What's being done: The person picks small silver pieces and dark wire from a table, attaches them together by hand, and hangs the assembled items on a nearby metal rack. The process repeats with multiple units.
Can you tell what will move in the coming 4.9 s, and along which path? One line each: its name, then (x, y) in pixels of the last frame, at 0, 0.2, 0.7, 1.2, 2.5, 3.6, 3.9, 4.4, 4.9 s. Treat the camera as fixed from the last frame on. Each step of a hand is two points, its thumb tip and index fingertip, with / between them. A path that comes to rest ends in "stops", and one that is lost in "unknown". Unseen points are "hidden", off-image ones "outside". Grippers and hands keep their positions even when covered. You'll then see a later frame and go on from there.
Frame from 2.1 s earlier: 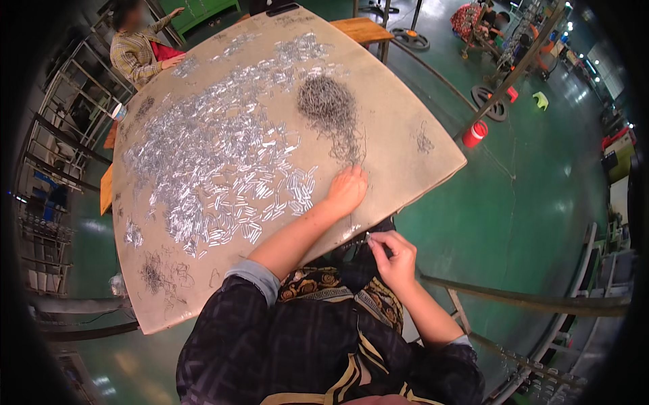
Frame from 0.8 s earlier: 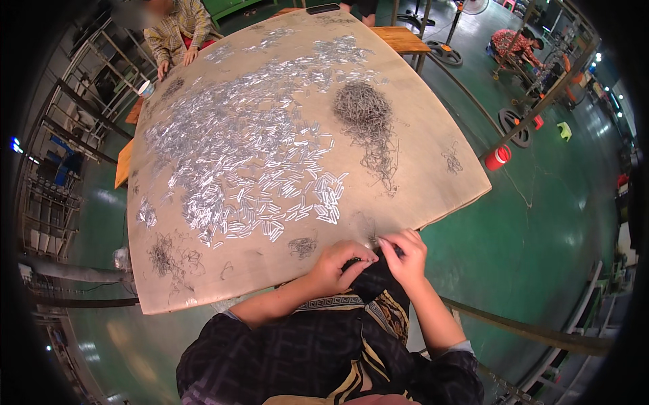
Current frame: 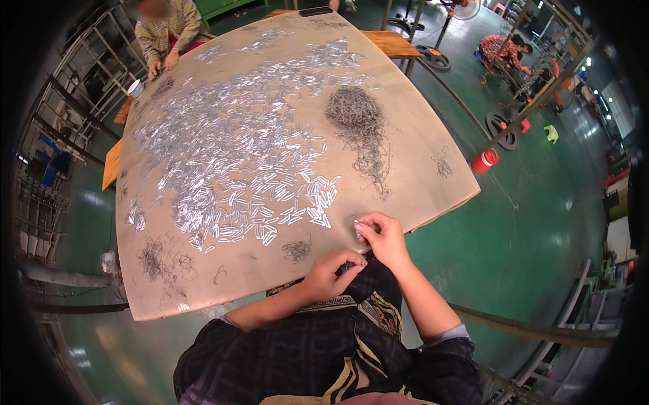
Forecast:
chain of silver pieces and wire hooks: (363, 264) (370, 261) (376, 259) (384, 256) (380, 253) (370, 282) (363, 284) (367, 274) (378, 259)
left hand: (357, 267)/(359, 264) (365, 267)/(366, 262) (371, 269)/(372, 263) (365, 202)/(363, 201) (377, 251)/(374, 249) (367, 282)/(371, 279) (362, 284)/(364, 281) (364, 275)/(366, 273) (372, 265)/(371, 262)
right hand: (356, 226)/(357, 225) (376, 239)/(378, 241) (381, 255)/(384, 253) (392, 255)/(394, 251) (384, 258)/(387, 253) (343, 233)/(344, 225) (327, 225)/(329, 219) (343, 225)/(343, 220) (382, 257)/(384, 251)

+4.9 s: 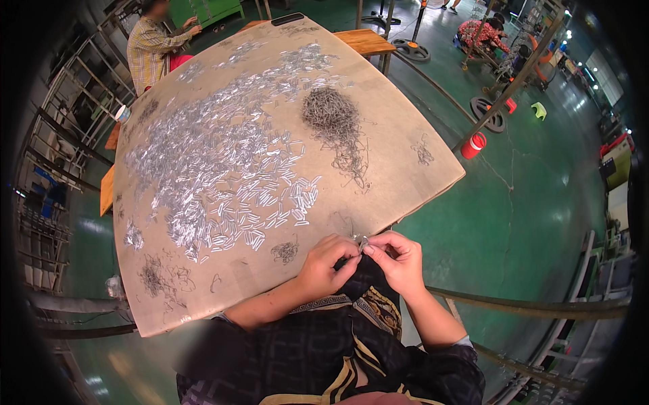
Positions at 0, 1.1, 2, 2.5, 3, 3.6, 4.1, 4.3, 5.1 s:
chain of silver pieces and wire hooks: (361, 251) (358, 250) (365, 240) (378, 238) (415, 232) (533, 268) (580, 341) (567, 363) (578, 348)
left hand: (356, 258)/(354, 255) (348, 206)/(350, 201) (362, 230)/(360, 228) (376, 231)/(375, 226) (370, 200)/(373, 192) (372, 208)/(378, 200) (366, 204)/(371, 198) stops
right hand: (365, 248)/(367, 243) (367, 249)/(369, 243) (372, 240)/(373, 235) (378, 236)/(383, 233) (454, 196)/(461, 195) unknown

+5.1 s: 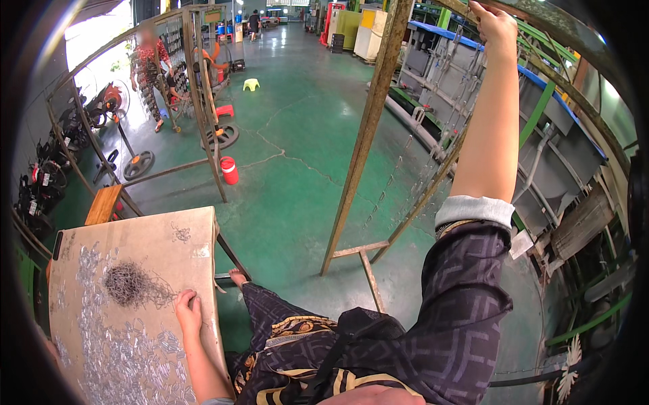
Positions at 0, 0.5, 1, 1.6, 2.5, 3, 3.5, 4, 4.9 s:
chain of silver pieces and wire hooks: (411, 137) (423, 137) (447, 150) (423, 162) (423, 162) (423, 162) hidden hidden hidden
short chain of silver pieces and wire hooks: hidden hidden hidden hidden hidden (216, 290) (217, 340) (201, 358) (209, 323)
left hand: (197, 301)/(194, 296) (197, 301)/(194, 296) (197, 301)/(195, 295) (196, 303)/(194, 296) (197, 304)/(194, 296) (216, 298)/(213, 292) (217, 344)/(212, 342) (204, 361)/(201, 360) (217, 333)/(210, 327)
right hand: (473, 5)/(476, 6) (471, 5)/(472, 11) (501, 31)/(502, 35) (384, 237)/(389, 239) (378, 244)/(382, 243) (315, 253)/(319, 250) (222, 342)/(218, 334) (184, 340)/(180, 334) (206, 321)/(205, 320)

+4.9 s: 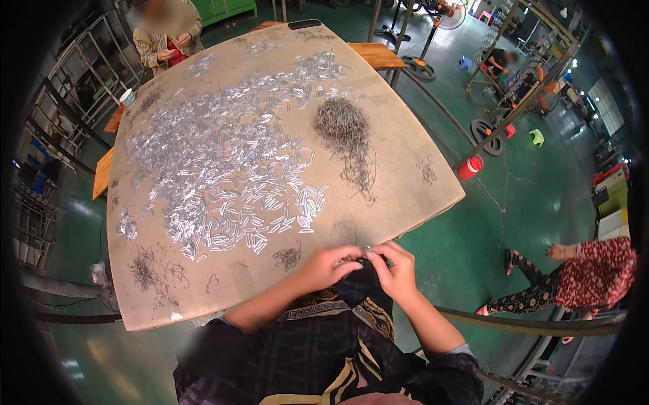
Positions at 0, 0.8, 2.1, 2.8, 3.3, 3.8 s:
short chain of silver pieces and wire hooks: (365, 254) (364, 274) (362, 275) (363, 273) (360, 276) (357, 278)
left hand: (355, 263)/(357, 253) (369, 209)/(368, 192) (370, 204)/(367, 204) (358, 271)/(358, 268) (355, 277)/(353, 276) (353, 279)/(350, 279)
right hand: (370, 253)/(370, 251) (366, 276)/(368, 273) (364, 278)/(366, 275) (365, 278)/(367, 274) (362, 281)/(364, 276) (360, 283)/(361, 277)

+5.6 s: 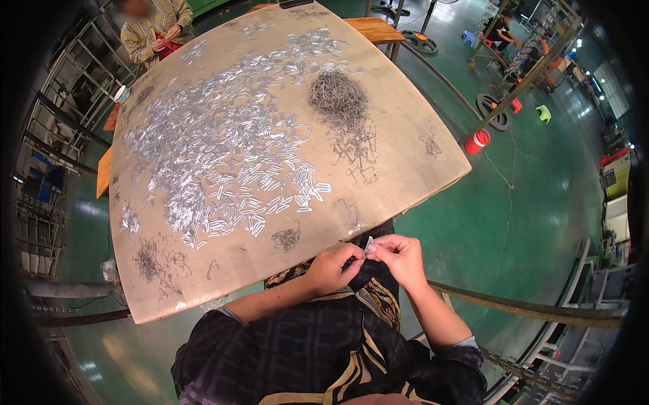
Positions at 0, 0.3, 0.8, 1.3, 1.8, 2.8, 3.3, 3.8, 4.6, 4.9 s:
short chain of silver pieces and wire hooks: (366, 253) (365, 259) (362, 258) (359, 264) (358, 261) (361, 255) (358, 262) (357, 264) (364, 254) (361, 254)
left hand: (359, 263)/(358, 257) (359, 268)/(357, 263) (342, 241)/(342, 219) (330, 192)/(316, 168) (349, 184)/(347, 180) (359, 252)/(359, 247) (354, 265)/(355, 261) (354, 267)/(354, 263) (357, 263)/(356, 258) (356, 261)/(351, 254)
right hand: (371, 246)/(370, 244) (368, 256)/(367, 252) (371, 259)/(372, 255) (368, 262)/(368, 259) (364, 263)/(365, 259) (364, 257)/(366, 252) (328, 222)/(328, 208) (321, 220)/(322, 204) (370, 251)/(367, 224) (369, 255)/(365, 229)

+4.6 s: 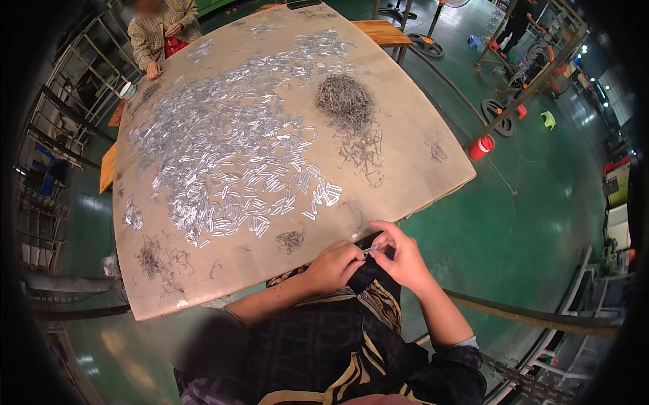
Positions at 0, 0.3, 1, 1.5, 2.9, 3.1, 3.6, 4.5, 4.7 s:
left hand: (359, 263)/(358, 258) (358, 261)/(353, 254) (360, 266)/(359, 259) (360, 262)/(359, 257) (352, 251)/(349, 249) (353, 252)/(351, 249) (353, 255)/(352, 251) (352, 261)/(353, 257) (352, 262)/(352, 258)
right hand: (373, 252)/(370, 225) (371, 256)/(368, 230) (370, 265)/(362, 240) (365, 261)/(366, 254) (360, 253)/(363, 248) (360, 254)/(362, 249) (360, 254)/(361, 248) (348, 218)/(348, 205) (335, 206)/(334, 194)

